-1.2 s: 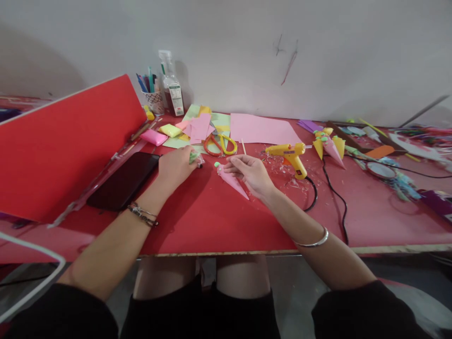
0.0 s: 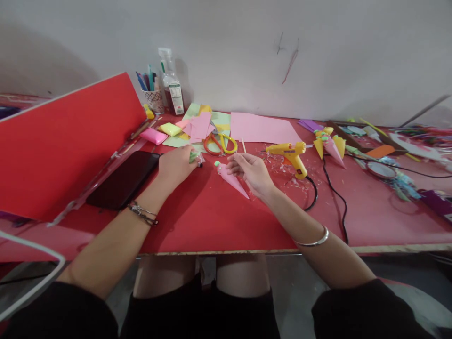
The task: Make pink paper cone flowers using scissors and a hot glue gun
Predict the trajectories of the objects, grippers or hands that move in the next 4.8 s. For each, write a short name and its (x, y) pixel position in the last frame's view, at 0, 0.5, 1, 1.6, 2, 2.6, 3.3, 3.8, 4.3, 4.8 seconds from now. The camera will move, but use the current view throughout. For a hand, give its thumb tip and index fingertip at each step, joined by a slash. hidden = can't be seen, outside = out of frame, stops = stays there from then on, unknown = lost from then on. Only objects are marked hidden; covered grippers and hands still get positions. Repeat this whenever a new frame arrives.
pink paper cone with green clay ball: (232, 179) (232, 179) (232, 179) (232, 179) (232, 179) (232, 179) (232, 179) (228, 172) (229, 156) (226, 157)
left hand: (199, 160)/(193, 154) (199, 160)/(193, 156) (199, 160)/(194, 156) (199, 160)/(193, 155) (199, 160)/(193, 154) (200, 160)/(194, 155) (200, 160)/(194, 157) (200, 161)/(196, 157) (225, 166)/(221, 165) (227, 161)/(223, 164)
right hand: (233, 152)/(230, 161) (232, 157)/(226, 158) (229, 164)/(224, 160) (229, 157)/(238, 164) (240, 145)/(239, 162) (237, 148)/(234, 161) (235, 160)/(228, 158) (223, 178)/(229, 178) (226, 163)/(227, 158) (222, 170)/(226, 170)

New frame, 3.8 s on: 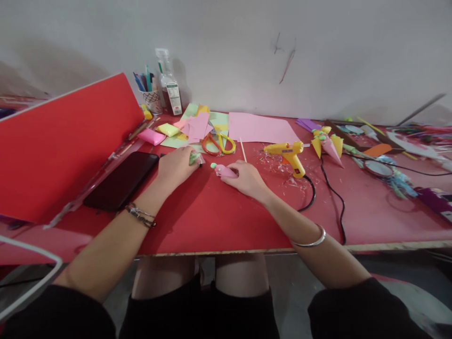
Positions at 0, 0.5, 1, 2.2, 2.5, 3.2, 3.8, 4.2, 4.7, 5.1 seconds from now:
pink paper cone with green clay ball: (226, 172) (226, 156) (223, 158) (215, 162) (217, 164) (217, 165) (216, 164) (209, 159) stops
small bag of green clay: (196, 158) (185, 164) stops
tiny green clay bead: hidden hidden hidden hidden hidden hidden (243, 208) (243, 208) (243, 208) (229, 201)
left hand: (198, 161)/(194, 157) (223, 166)/(219, 165) (225, 161)/(221, 164) (230, 167)/(224, 171) (230, 172)/(227, 174) (232, 172)/(228, 170) (228, 170)/(222, 171) (223, 162)/(215, 168) stops
right hand: (221, 178)/(227, 178) (224, 163)/(225, 158) (219, 170)/(224, 170) (227, 162)/(222, 161) (225, 163)/(219, 162) (225, 162)/(230, 159) (236, 151)/(233, 156) (233, 199)/(234, 194) (245, 212)/(240, 211) (232, 201)/(229, 205)

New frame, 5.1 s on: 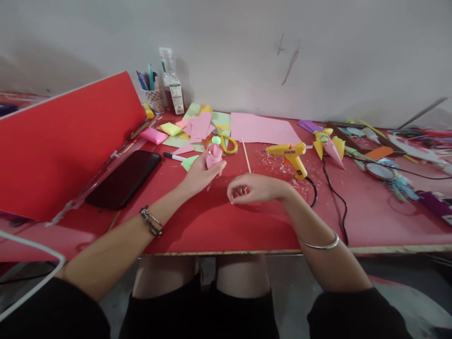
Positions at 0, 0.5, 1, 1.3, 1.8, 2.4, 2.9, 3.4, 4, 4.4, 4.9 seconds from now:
pink paper cone with green clay ball: (213, 158) (213, 157) (212, 157) (212, 157) (213, 157) (213, 157) (213, 157) (217, 160) (219, 163) stops
left hand: (225, 163)/(218, 169) (223, 162)/(218, 168) (223, 162)/(218, 163) (224, 162)/(218, 164) (223, 162)/(218, 164) (224, 162)/(219, 164) (224, 162)/(219, 164) (225, 166)/(221, 166) (229, 166)/(225, 168) stops
right hand: (235, 201)/(231, 206) (218, 194)/(212, 190) (223, 177)/(221, 175) (227, 168)/(223, 168) (229, 160)/(228, 163) (233, 154)/(235, 163) (239, 153)/(230, 155) (235, 155)/(230, 152) (229, 163)/(226, 163) (228, 164)/(229, 165) (229, 161)/(230, 162)

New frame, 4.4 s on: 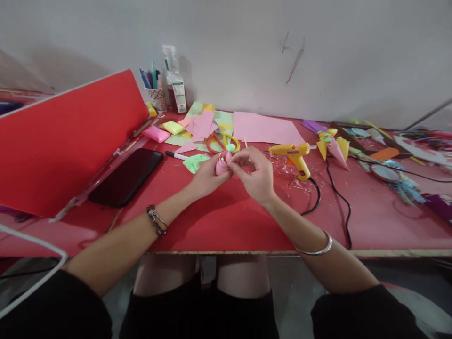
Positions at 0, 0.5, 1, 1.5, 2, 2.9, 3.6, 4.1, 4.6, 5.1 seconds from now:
right hand: (230, 163)/(231, 164) (231, 160)/(233, 161) (232, 159)/(235, 161) (252, 141)/(250, 150) (270, 180)/(267, 183) (259, 167)/(256, 170) (227, 161)/(227, 159) (229, 159)/(230, 157) stops

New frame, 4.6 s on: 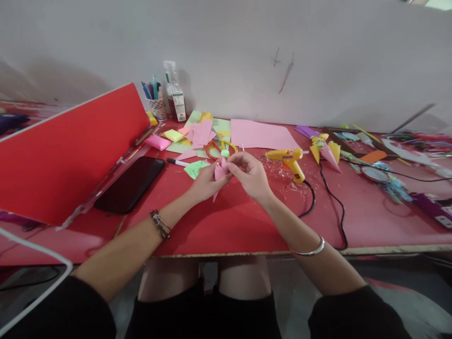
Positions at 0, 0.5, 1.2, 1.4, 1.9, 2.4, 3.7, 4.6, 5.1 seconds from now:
pink paper cone with green clay ball: (221, 170) (222, 170) (220, 175) (224, 181) (224, 173) (222, 166) (219, 156) (337, 141) (316, 146)
left hand: (230, 174)/(224, 178) (231, 176)/(226, 176) (234, 181)/(230, 167) (238, 187)/(233, 168) (232, 177)/(232, 171) (231, 175)/(231, 174) (227, 169)/(227, 181) (218, 160)/(229, 180) (218, 159)/(226, 179)
right hand: (227, 164)/(230, 165) (225, 165)/(231, 166) (221, 186)/(216, 169) (220, 188)/(215, 178) (221, 185)/(218, 183) (218, 185)/(219, 189) (216, 181)/(221, 193) (329, 162)/(323, 171) (327, 166)/(322, 170)

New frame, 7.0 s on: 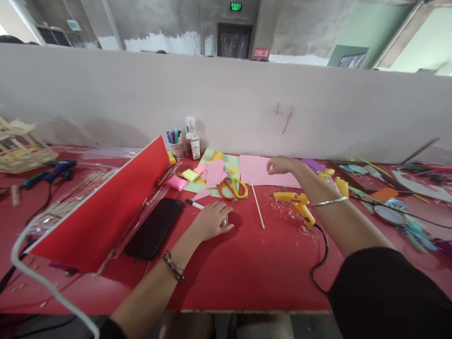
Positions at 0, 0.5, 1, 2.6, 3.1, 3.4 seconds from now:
small bag of green clay: (225, 222) (228, 230) stops
left hand: (231, 225)/(231, 211) (240, 238)/(233, 228) (240, 237)/(235, 228) stops
right hand: (270, 175)/(267, 175) (257, 181)/(250, 174) (261, 189)/(251, 175) unknown

